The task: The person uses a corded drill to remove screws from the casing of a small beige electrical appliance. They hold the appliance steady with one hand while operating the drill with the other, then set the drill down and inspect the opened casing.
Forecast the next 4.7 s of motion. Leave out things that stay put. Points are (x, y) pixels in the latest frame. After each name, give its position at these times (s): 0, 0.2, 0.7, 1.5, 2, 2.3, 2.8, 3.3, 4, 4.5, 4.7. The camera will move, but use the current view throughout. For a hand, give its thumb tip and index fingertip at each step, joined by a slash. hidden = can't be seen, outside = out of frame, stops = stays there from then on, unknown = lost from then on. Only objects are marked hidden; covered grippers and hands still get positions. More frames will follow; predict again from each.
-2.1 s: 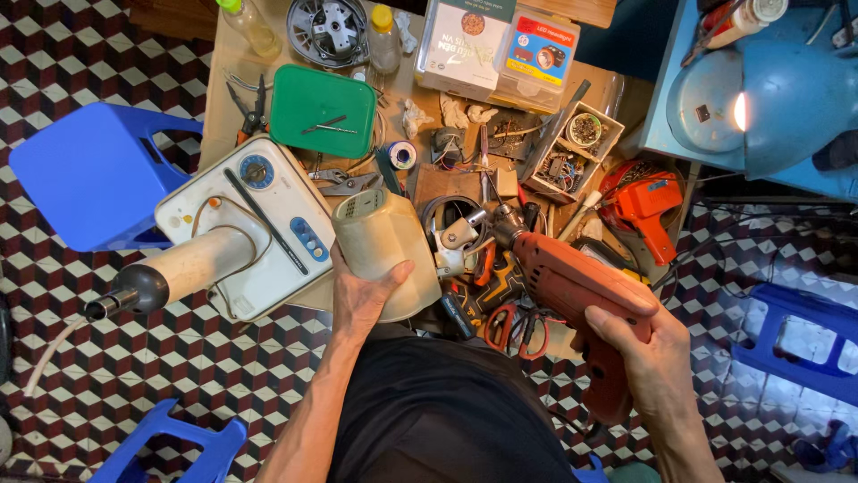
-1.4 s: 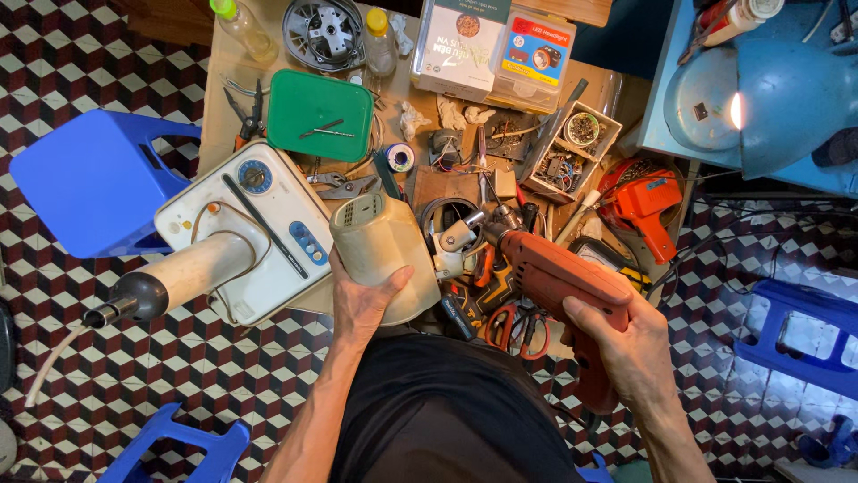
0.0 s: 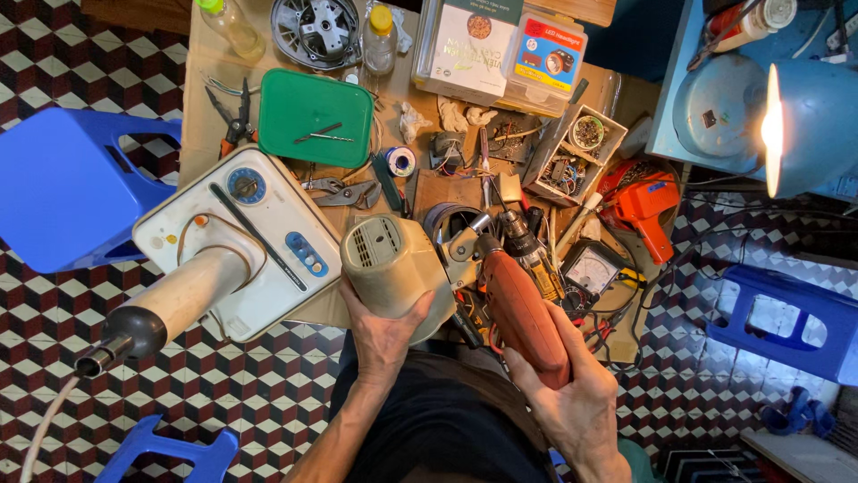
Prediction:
red corded drill: (524, 313) (524, 312) (518, 315) (513, 318) (519, 320) (529, 318) (530, 317) (529, 316) (586, 314) (571, 313) (574, 311)
left hand: (437, 304)/(373, 260) (437, 305)/(356, 265) (437, 307)/(357, 269) (439, 307)/(358, 266) (444, 307)/(361, 268) (442, 306)/(359, 266) (437, 304)/(358, 263) (439, 302)/(360, 262) (414, 284)/(370, 258) (397, 276)/(376, 252) (400, 277)/(375, 249)
right hand: (510, 356)/(549, 302) (509, 356)/(548, 303) (502, 358)/(542, 302) (496, 367)/(537, 304) (502, 370)/(544, 307) (518, 362)/(556, 304) (517, 363)/(555, 304) (515, 364)/(553, 302) (581, 358)/(618, 315) (582, 350)/(599, 309) (587, 346)/(598, 308)

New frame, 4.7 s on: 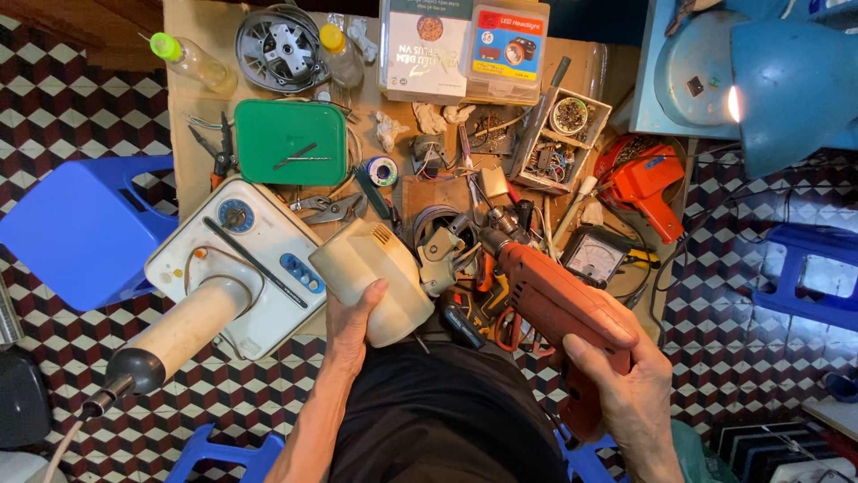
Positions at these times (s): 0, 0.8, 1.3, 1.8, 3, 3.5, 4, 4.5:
red corded drill: (560, 303) (543, 299) (532, 295) (527, 301) (513, 320) stops
left hand: (381, 285)/(362, 257) (392, 288)/(346, 260) (408, 302)/(340, 266) (409, 303)/(333, 266) (407, 301)/(342, 267) (412, 303)/(337, 265) (408, 303)/(337, 265) (415, 305)/(337, 266)
right hand: (573, 340)/(587, 297) (551, 337)/(570, 288) (521, 334)/(551, 288) (521, 341)/(547, 296) (496, 371)/(534, 308) (487, 382)/(525, 307) (489, 381)/(526, 306) (488, 373)/(526, 306)

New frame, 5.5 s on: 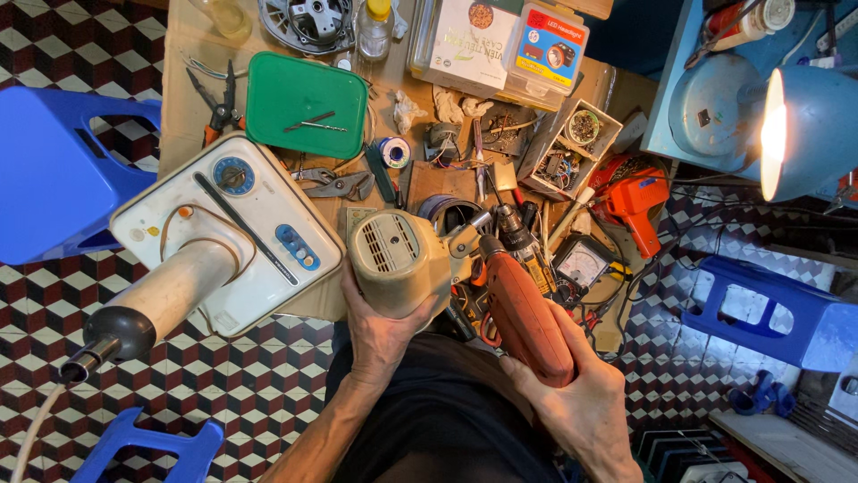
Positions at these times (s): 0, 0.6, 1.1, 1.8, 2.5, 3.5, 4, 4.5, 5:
red corded drill: (527, 314) (527, 313) (595, 332) (572, 307) (562, 289) (590, 276) (595, 273) (592, 272) (580, 279)
beige fan motor housing: (398, 266) (398, 267) (391, 267) (390, 259) stops
left hand: (437, 302)/(351, 253) (438, 303)/(349, 254) (420, 285)/(357, 250) (423, 279)/(355, 235) (422, 279)/(354, 229) (419, 280)/(347, 219) (417, 280)/(349, 220) (415, 280)/(347, 222) (422, 283)/(343, 225)
right hand: (508, 366)/(549, 300) (508, 366)/(547, 290) (583, 376)/(614, 323) (574, 345)/(586, 302) (567, 318)/(577, 283) (606, 283)/(595, 270) (613, 277)/(603, 273) (611, 279)/(602, 271) (592, 295)/(596, 277)

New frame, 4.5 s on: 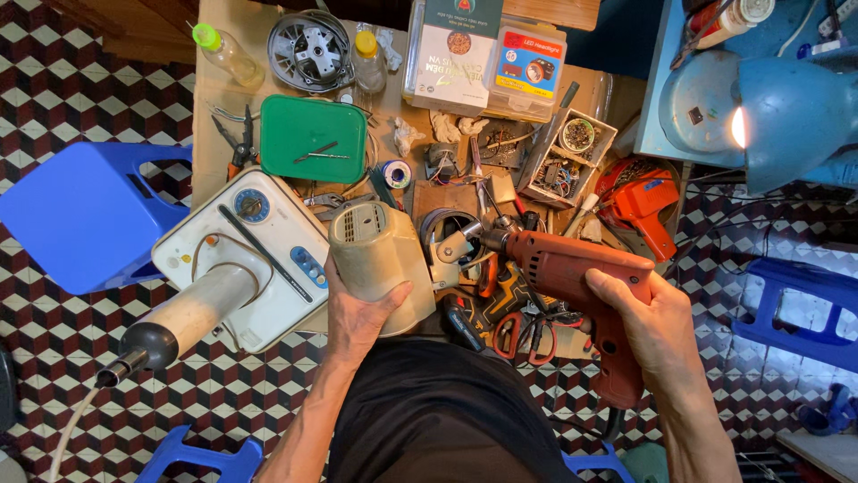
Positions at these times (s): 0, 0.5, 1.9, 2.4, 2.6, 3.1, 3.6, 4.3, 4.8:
red corded drill: (578, 271) (566, 278) (643, 295) (621, 252) (609, 241) (581, 245) (580, 240) (583, 248) (583, 248)
beige fan motor housing: (381, 264) (386, 265) (387, 259) (396, 264) (394, 263) (395, 268) (400, 267) (385, 272) (389, 274)
left hand: (410, 287)/(350, 238) (417, 290)/(345, 240) (406, 267)/(362, 232) (411, 274)/(372, 240) (409, 271)/(372, 241) (409, 275)/(374, 247) (413, 275)/(381, 246) (396, 280)/(366, 246) (407, 289)/(366, 247)
right hand: (598, 277)/(594, 271) (578, 293)/(588, 278) (700, 316)/(667, 293) (670, 258)/(637, 242) (658, 242)/(625, 229) (626, 243)/(592, 235) (617, 242)/(618, 248) (501, 256)/(498, 257) (586, 249)/(582, 226)

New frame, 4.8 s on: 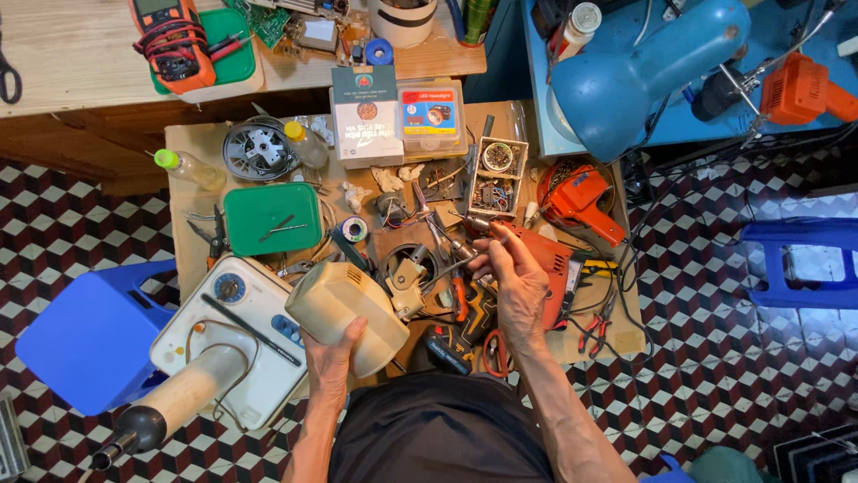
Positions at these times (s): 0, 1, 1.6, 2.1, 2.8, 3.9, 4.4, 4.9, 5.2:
left hand: (361, 322)/(326, 298) (362, 323)/(325, 306) (369, 322)/(325, 308) (378, 326)/(319, 309) (377, 323)/(320, 308) (380, 325)/(314, 305) (384, 329)/(316, 307) stops
right hand: (500, 246)/(494, 229) (473, 264)/(464, 249) (445, 267)/(444, 267) (429, 265)/(430, 264) (428, 261)/(432, 260) (425, 268)/(429, 266) (432, 267)/(438, 272) (425, 267)/(433, 269) (433, 268)/(436, 271)

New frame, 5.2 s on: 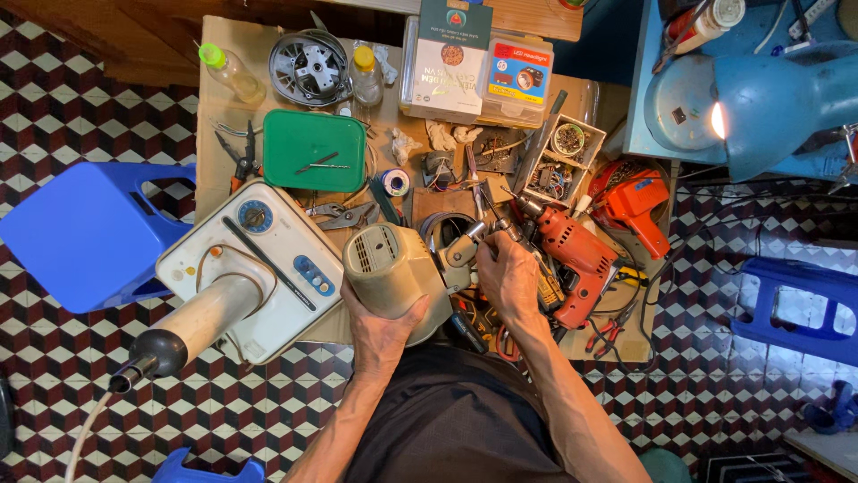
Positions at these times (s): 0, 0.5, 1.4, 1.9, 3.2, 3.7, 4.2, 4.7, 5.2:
red corded drill: (578, 248) (578, 248) (585, 253) (681, 379) (552, 313) (535, 305) (510, 311) stops
left hand: (428, 302)/(356, 265) (421, 300)/(360, 271) (409, 292)/(371, 271) (411, 286)/(363, 257) (414, 295)/(355, 260) (426, 303)/(350, 261) stops
right hand: (485, 247)/(486, 250) (536, 275)/(529, 280) (601, 270)/(582, 269) (698, 393)/(683, 359) (558, 342)/(575, 305) (529, 336)/(554, 297) (493, 351)/(528, 299) stops

